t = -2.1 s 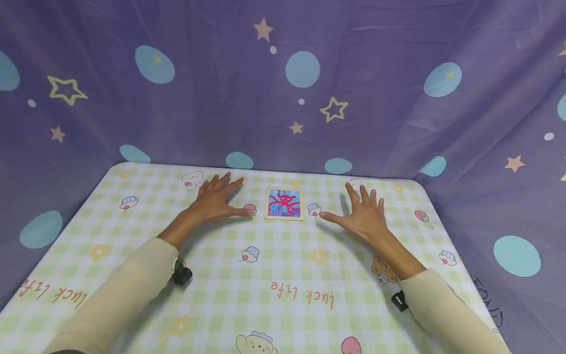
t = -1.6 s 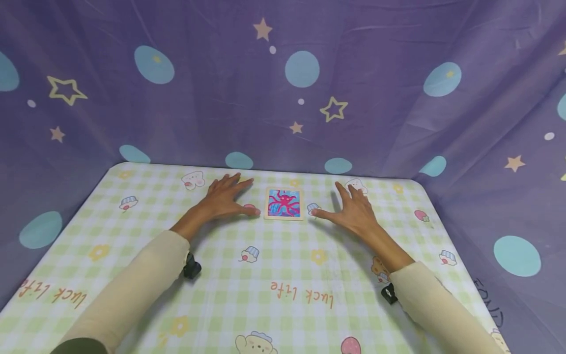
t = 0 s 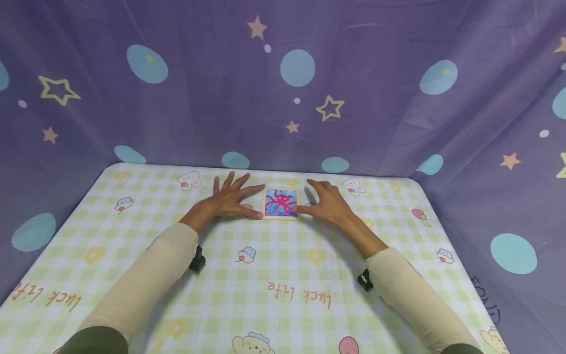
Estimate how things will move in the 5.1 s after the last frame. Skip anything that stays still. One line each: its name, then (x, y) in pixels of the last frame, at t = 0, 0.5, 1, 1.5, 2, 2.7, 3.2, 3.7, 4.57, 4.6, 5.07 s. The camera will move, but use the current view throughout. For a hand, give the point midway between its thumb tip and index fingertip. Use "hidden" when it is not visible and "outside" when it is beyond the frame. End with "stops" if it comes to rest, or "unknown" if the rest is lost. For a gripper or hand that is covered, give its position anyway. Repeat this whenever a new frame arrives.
blue and pink jigsaw piece: (272, 194) (272, 194) (272, 194) (272, 194) (272, 194) (272, 194) (272, 193) (273, 191) (279, 189) (280, 189) (288, 190)
right hand: (295, 193) (288, 196) (279, 194) (272, 196) (269, 198) (268, 198) (268, 197) (269, 191) (277, 187) (278, 186) (286, 187)

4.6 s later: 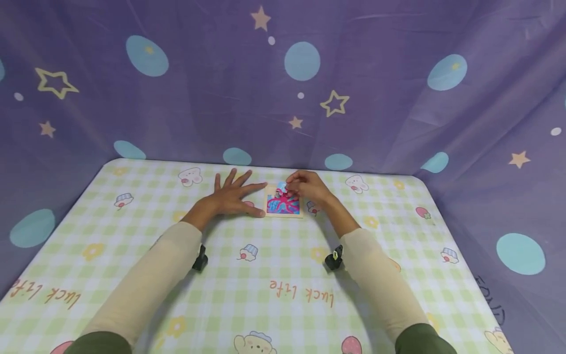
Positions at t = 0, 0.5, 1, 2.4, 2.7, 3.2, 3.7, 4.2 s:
blue and pink jigsaw piece: (282, 187) (290, 188) (303, 189) (322, 191) stops
right hand: (280, 184) (289, 185) (301, 184) (317, 187) (318, 187) (318, 188) (318, 184) (302, 183)

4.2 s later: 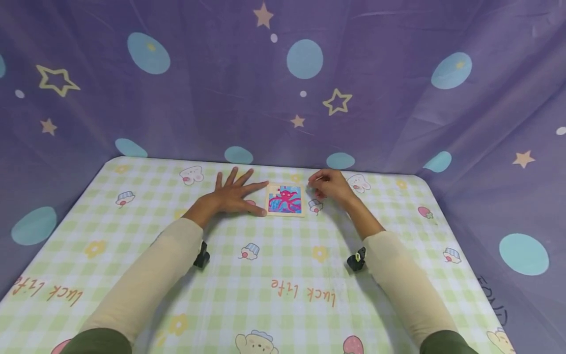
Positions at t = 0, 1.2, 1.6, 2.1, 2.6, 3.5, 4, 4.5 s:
right hand: (303, 182) (274, 193) (273, 194) (273, 194) (273, 194) (275, 193) (274, 192) (276, 185)

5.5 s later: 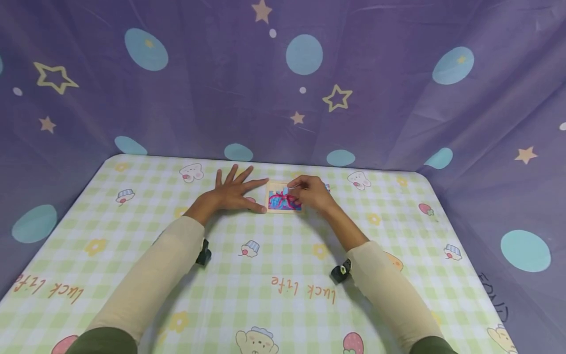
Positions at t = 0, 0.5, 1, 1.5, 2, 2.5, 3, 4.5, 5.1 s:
blue and pink jigsaw piece: (286, 192) (289, 194) (300, 194) (313, 193) (325, 189) (337, 188) stops
right hand: (282, 189) (288, 192) (300, 190) (312, 189) (325, 185) (336, 185) (336, 184) (335, 182) (320, 181)

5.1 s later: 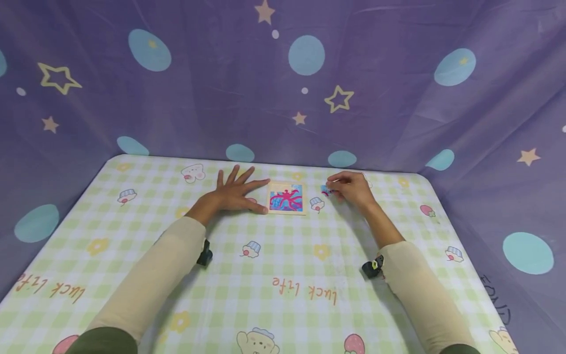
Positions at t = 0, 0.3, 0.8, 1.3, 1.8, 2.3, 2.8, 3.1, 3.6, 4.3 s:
right hand: (321, 182) (311, 185) (296, 191) (288, 194) (286, 196) (286, 195) (286, 195) (286, 195) (291, 190) (302, 185)

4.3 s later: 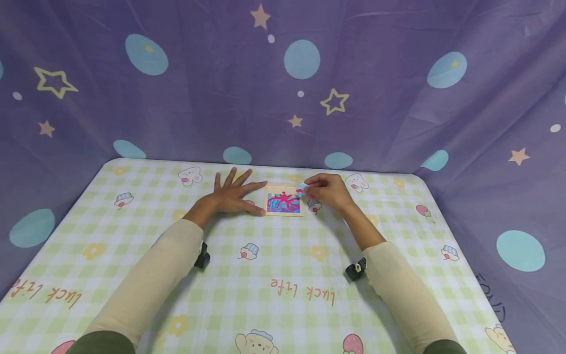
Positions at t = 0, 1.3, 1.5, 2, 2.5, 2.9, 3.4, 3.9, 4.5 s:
blue and pink jigsaw piece: (302, 190) (325, 191) (331, 191) (343, 191) stops
right hand: (299, 187) (325, 188) (329, 188) (341, 185) (347, 188) (347, 188) (346, 189) (346, 187) (335, 184)

